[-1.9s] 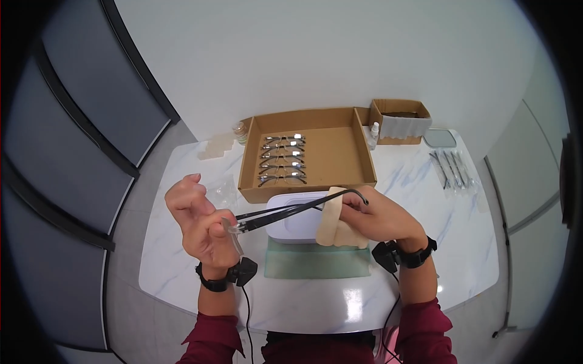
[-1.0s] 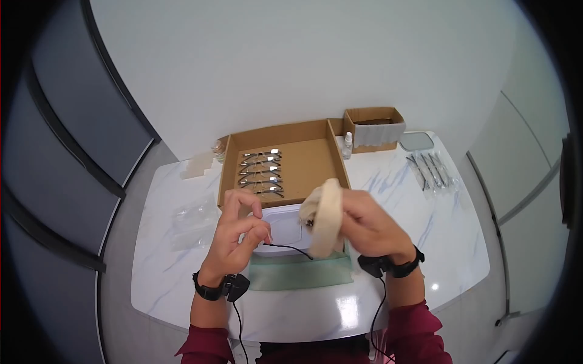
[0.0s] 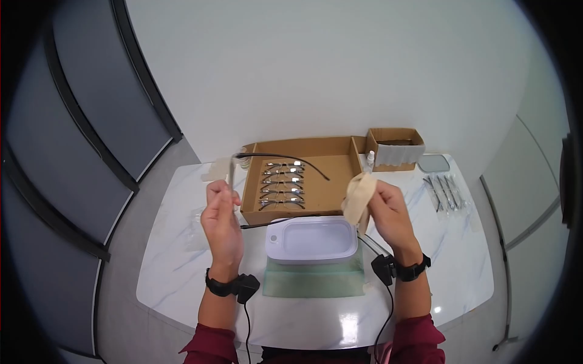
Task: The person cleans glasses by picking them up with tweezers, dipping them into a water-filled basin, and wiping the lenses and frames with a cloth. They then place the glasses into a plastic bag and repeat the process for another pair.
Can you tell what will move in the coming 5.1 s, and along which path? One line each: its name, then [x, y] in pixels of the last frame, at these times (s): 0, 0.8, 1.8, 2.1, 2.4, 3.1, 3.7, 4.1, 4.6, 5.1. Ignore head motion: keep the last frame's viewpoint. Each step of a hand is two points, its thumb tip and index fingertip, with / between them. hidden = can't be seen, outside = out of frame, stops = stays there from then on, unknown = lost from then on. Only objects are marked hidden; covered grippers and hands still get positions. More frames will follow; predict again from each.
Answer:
rimless glasses with black arms: [241, 189] [300, 206] [331, 206] [339, 203] [338, 202] [338, 202] [333, 201] [327, 205] [331, 205] [325, 206]
beige cleaning cloth: [359, 200] [333, 213] [330, 218] [344, 217] [343, 215] [346, 213] [334, 216] [333, 220] [346, 215] [330, 224]
left hand: [224, 192]/[237, 204] [291, 224]/[297, 221] [317, 232]/[322, 222] [333, 238]/[340, 228] [332, 236]/[342, 226] [333, 237]/[342, 226] [326, 235]/[334, 223] [327, 236]/[336, 225] [327, 241]/[332, 232] [321, 235]/[326, 226]
right hand: [362, 187]/[349, 197] [338, 219]/[326, 204] [337, 209]/[322, 207] [353, 200]/[335, 203] [349, 198]/[331, 201] [350, 199]/[338, 195] [336, 209]/[328, 200] [333, 213]/[322, 206] [352, 203]/[340, 200] [330, 218]/[321, 210]

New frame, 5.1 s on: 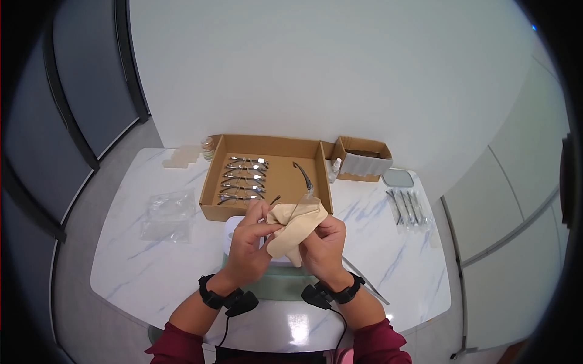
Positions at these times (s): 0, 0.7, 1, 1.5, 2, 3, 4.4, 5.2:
rimless glasses with black arms: [291, 209] [291, 202] [236, 189] [260, 195] [267, 199] [260, 198] [265, 202] [266, 203]
beige cleaning cloth: [295, 227] [288, 225] [311, 207] [278, 237] [275, 238] [275, 238] [284, 231] [285, 236]
left hand: [285, 239]/[291, 230] [276, 229]/[283, 223] [227, 196]/[247, 205] [251, 206]/[273, 209] [262, 211]/[285, 209] [258, 212]/[279, 212] [261, 209]/[284, 204] [262, 214]/[286, 209]
right hand: [296, 222]/[287, 212] [289, 225]/[285, 211] [315, 208]/[307, 199] [281, 233]/[267, 219] [276, 229]/[265, 223] [280, 224]/[271, 219] [281, 227]/[274, 211] [281, 235]/[271, 222]

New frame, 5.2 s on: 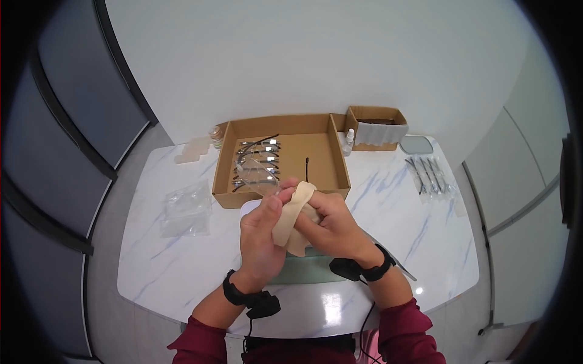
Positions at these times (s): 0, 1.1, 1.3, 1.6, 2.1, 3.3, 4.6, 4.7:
rimless glasses with black arms: [271, 185] [267, 188] [265, 187] [275, 183] [263, 187] [274, 186] [260, 188] [257, 187]
beige cleaning cloth: [295, 217] [289, 228] [291, 222] [293, 220] [290, 222] [293, 221] [294, 225] [294, 217]
left hand: [267, 197]/[294, 189] [258, 197]/[283, 191] [251, 195]/[277, 187] [268, 201]/[294, 193] [252, 197]/[278, 194] [270, 199]/[294, 197] [245, 191]/[268, 187] [243, 192]/[269, 186]
right hand: [291, 217]/[279, 204] [290, 220]/[280, 208] [288, 230]/[279, 215] [290, 219]/[282, 207] [293, 226]/[279, 215] [290, 217]/[280, 210] [290, 227]/[280, 218] [291, 223]/[281, 211]

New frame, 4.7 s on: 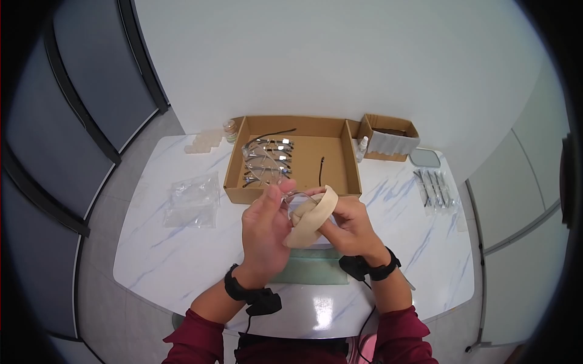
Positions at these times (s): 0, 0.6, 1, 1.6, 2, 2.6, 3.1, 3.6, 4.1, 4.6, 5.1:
rimless glasses with black arms: [280, 184] [289, 188] [270, 184] [212, 177] [218, 171] [231, 168] [295, 200] [310, 225] [344, 207] [331, 210] [325, 204]
beige cleaning cloth: [311, 217] [305, 228] [296, 225] [305, 207] [345, 190] [400, 199] [403, 214] stops
left hand: [267, 187]/[292, 184] [284, 197]/[304, 196] [256, 183]/[272, 197] [195, 174]/[217, 195] [197, 172]/[220, 191] [204, 165]/[224, 188] [286, 212]/[281, 216] [300, 234]/[298, 226] [300, 250]/[295, 174] [296, 234]/[288, 184] [288, 222]/[277, 178]
right hand: [309, 222]/[300, 210] [305, 217]/[293, 210] [293, 235]/[291, 229] [309, 215]/[306, 209] [344, 190]/[341, 185] [403, 190]/[402, 191] [399, 180]/[389, 173] [347, 220]/[349, 236] [386, 189]/[383, 218] [381, 189]/[372, 218] [348, 225]/[356, 215]

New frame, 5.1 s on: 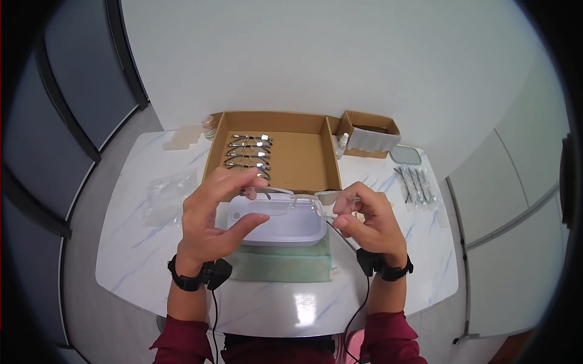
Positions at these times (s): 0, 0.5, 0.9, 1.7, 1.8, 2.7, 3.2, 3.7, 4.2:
rimless glasses with black arms: [305, 199] [305, 199] [305, 206] [277, 217] [274, 218] [281, 207] [281, 206] [293, 212] [270, 180]
left hand: [268, 218]/[256, 172] [265, 211]/[257, 174] [264, 211]/[251, 172] [243, 214]/[251, 164] [257, 228]/[257, 176] [274, 216]/[270, 211] [276, 216]/[272, 210] [281, 225]/[278, 217] [260, 183]/[272, 189]
right hand: [329, 221]/[337, 211] [320, 226]/[336, 207] [318, 236]/[341, 215] [305, 228]/[329, 214] [304, 230]/[326, 215] [316, 210]/[317, 189] [318, 216]/[309, 204] [327, 214]/[318, 203] [323, 198]/[319, 184]

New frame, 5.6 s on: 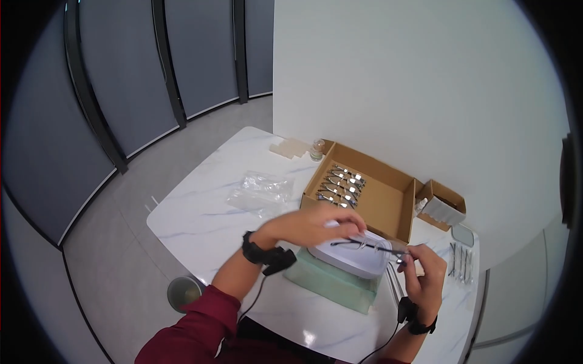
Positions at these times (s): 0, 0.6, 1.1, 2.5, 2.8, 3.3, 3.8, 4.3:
rimless glasses with black arms: [372, 247] [387, 236] [374, 233] [368, 244] [378, 243] [395, 215] [385, 217] [386, 213]
clear plastic bag: hidden [265, 208] [279, 208] [358, 243] [378, 241] [398, 217] [386, 218] [388, 214]
left hand: [353, 236]/[355, 238] [267, 222]/[275, 200] [286, 222]/[291, 204] [350, 247]/[360, 238] [368, 246]/[375, 239] [376, 218]/[374, 171] [356, 187]/[368, 201] [358, 184]/[368, 195]
right hand: [404, 260]/[402, 252] [419, 250]/[420, 244] [407, 249]/[408, 243] [370, 255]/[372, 249] [375, 253]/[376, 251] [416, 237]/[412, 227] [413, 241]/[409, 229] [419, 232]/[418, 228]

